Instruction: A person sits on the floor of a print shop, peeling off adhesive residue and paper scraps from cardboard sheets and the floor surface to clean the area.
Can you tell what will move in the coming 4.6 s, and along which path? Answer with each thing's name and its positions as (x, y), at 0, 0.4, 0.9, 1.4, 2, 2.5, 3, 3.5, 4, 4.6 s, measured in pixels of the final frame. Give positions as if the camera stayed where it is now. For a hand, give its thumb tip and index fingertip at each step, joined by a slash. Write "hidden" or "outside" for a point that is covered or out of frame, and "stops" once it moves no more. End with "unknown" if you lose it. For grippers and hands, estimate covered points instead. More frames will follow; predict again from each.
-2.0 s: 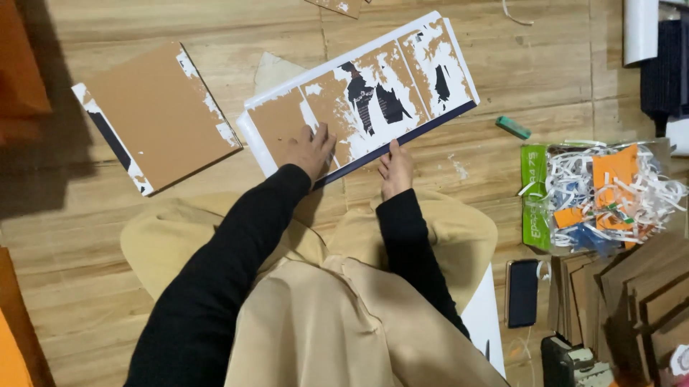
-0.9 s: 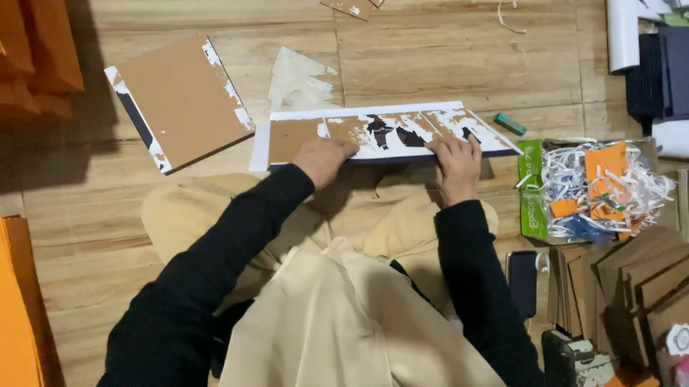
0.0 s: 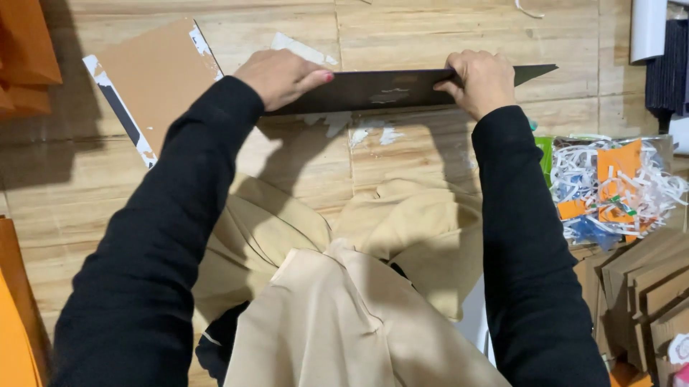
long three-panel cardboard cover with navy backing: (393, 89) (387, 90) (390, 90) (391, 89) (391, 88) (388, 99) (377, 93) stops
left hand: (330, 76)/(328, 75) (296, 82)/(300, 81) (380, 108)/(389, 62) (293, 76)/(291, 85) (306, 77)/(285, 94) (304, 97)/(302, 99) (320, 151)/(316, 147) (320, 153)/(312, 149) (315, 147)/(308, 140) (312, 147)/(310, 138)
right hand: (437, 85)/(457, 77) (436, 86)/(458, 79) (437, 86)/(458, 79) (437, 85)/(460, 76) (436, 84)/(457, 77) (443, 98)/(449, 90) (424, 144)/(419, 114) (334, 152)/(342, 151) (333, 152)/(341, 147) (323, 182)/(338, 149)

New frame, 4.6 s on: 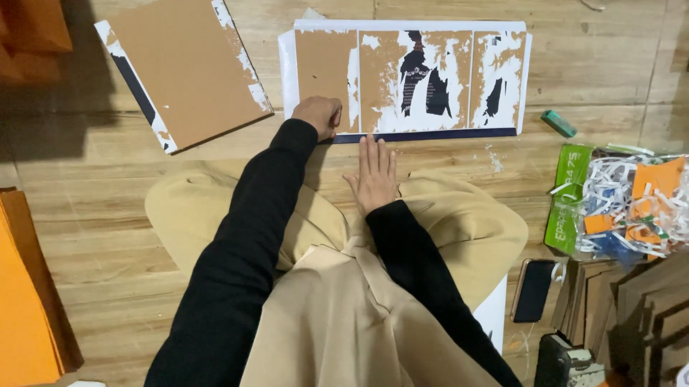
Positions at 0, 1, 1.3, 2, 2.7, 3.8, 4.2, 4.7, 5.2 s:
small green lighter: (559, 124) (559, 124) (559, 124) (559, 124) (559, 124) (551, 110) (517, 106) hidden hidden
left hand: (334, 134)/(332, 125) (379, 169)/(380, 129) (383, 172)/(379, 129) (353, 160)/(326, 120) (387, 175)/(380, 138) (321, 133)/(316, 121) (326, 129)/(328, 122) (327, 124)/(328, 121) (352, 96)/(335, 111)
right hand: (343, 173)/(362, 140) (401, 153)/(436, 122) (425, 147)/(463, 121) (468, 135)/(510, 118) (397, 164)/(397, 136) (535, 128)/(568, 101) (507, 113)/(522, 102) (333, 153)/(335, 141) (333, 162)/(329, 154)

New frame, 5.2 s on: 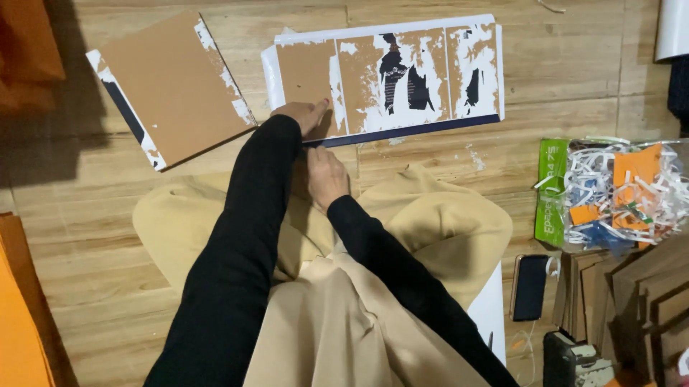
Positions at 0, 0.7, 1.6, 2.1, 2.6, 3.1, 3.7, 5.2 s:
long three-panel cardboard cover with navy backing: (385, 82) (387, 83) (389, 126) (420, 45) (371, 90) (370, 95) (371, 90) (369, 85)
left hand: (329, 103)/(316, 120) (377, 137)/(389, 114) (373, 116)/(387, 94) (320, 64)/(333, 40) (335, 152)/(345, 118) (328, 147)/(328, 138) (327, 141)/(321, 140) (254, 105)/(261, 98)
right hand: (318, 169)/(313, 161) (505, 127)/(535, 122) (417, 151)/(463, 146) (478, 81)/(509, 46) (372, 123)/(371, 122) (366, 137)/(365, 137) (356, 142)/(361, 134) (356, 112)/(355, 110)

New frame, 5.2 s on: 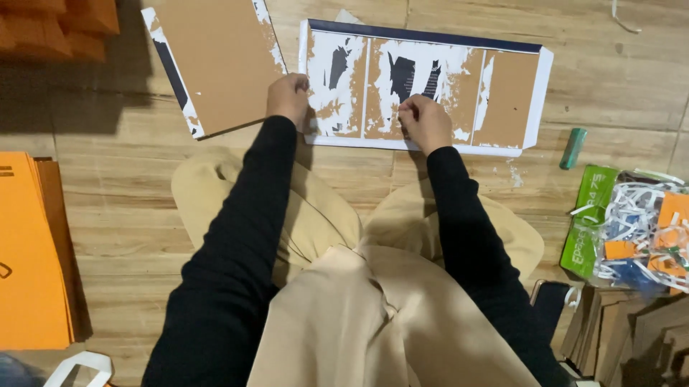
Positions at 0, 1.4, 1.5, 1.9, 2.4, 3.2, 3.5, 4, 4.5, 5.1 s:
long three-panel cardboard cover with navy backing: (422, 88) (421, 89) (421, 89) (421, 89) (421, 89) (446, 62) (453, 52) (457, 59) stops
left hand: (300, 91)/(308, 85) (304, 105)/(301, 73) (303, 103)/(301, 75) (304, 106)/(299, 75) (305, 107)/(298, 78) (329, 133)/(332, 108) (352, 152)/(362, 131) (351, 162)/(364, 139) (348, 165)/(364, 139) (348, 168)/(365, 140)
right hand: (404, 113)/(402, 111) (373, 102)/(380, 101) (373, 103)/(379, 102) (372, 102)/(379, 102) (372, 100)/(380, 102) (408, 97)/(412, 90) (371, 135)/(398, 109) (370, 138)/(397, 104) (368, 138)/(404, 100) (363, 140)/(404, 99)

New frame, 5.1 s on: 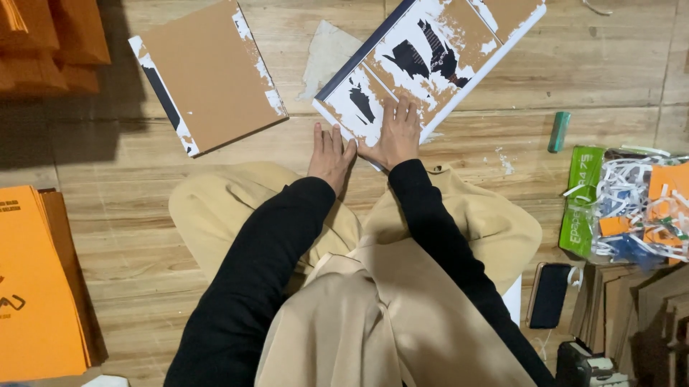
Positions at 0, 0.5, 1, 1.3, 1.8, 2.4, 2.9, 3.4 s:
left hand: (340, 171)/(354, 142) (339, 173)/(353, 142) (339, 174)/(353, 142) (338, 176)/(353, 141) (337, 173)/(353, 141) (341, 180)/(357, 143) (331, 196)/(347, 147) (334, 172)/(346, 147)
right hand: (352, 142)/(388, 99) (351, 145)/(388, 99) (356, 143)/(387, 98) (373, 159)/(412, 103) (378, 162)/(410, 114) (385, 159)/(413, 108) (378, 171)/(412, 116) (443, 149)/(437, 132)

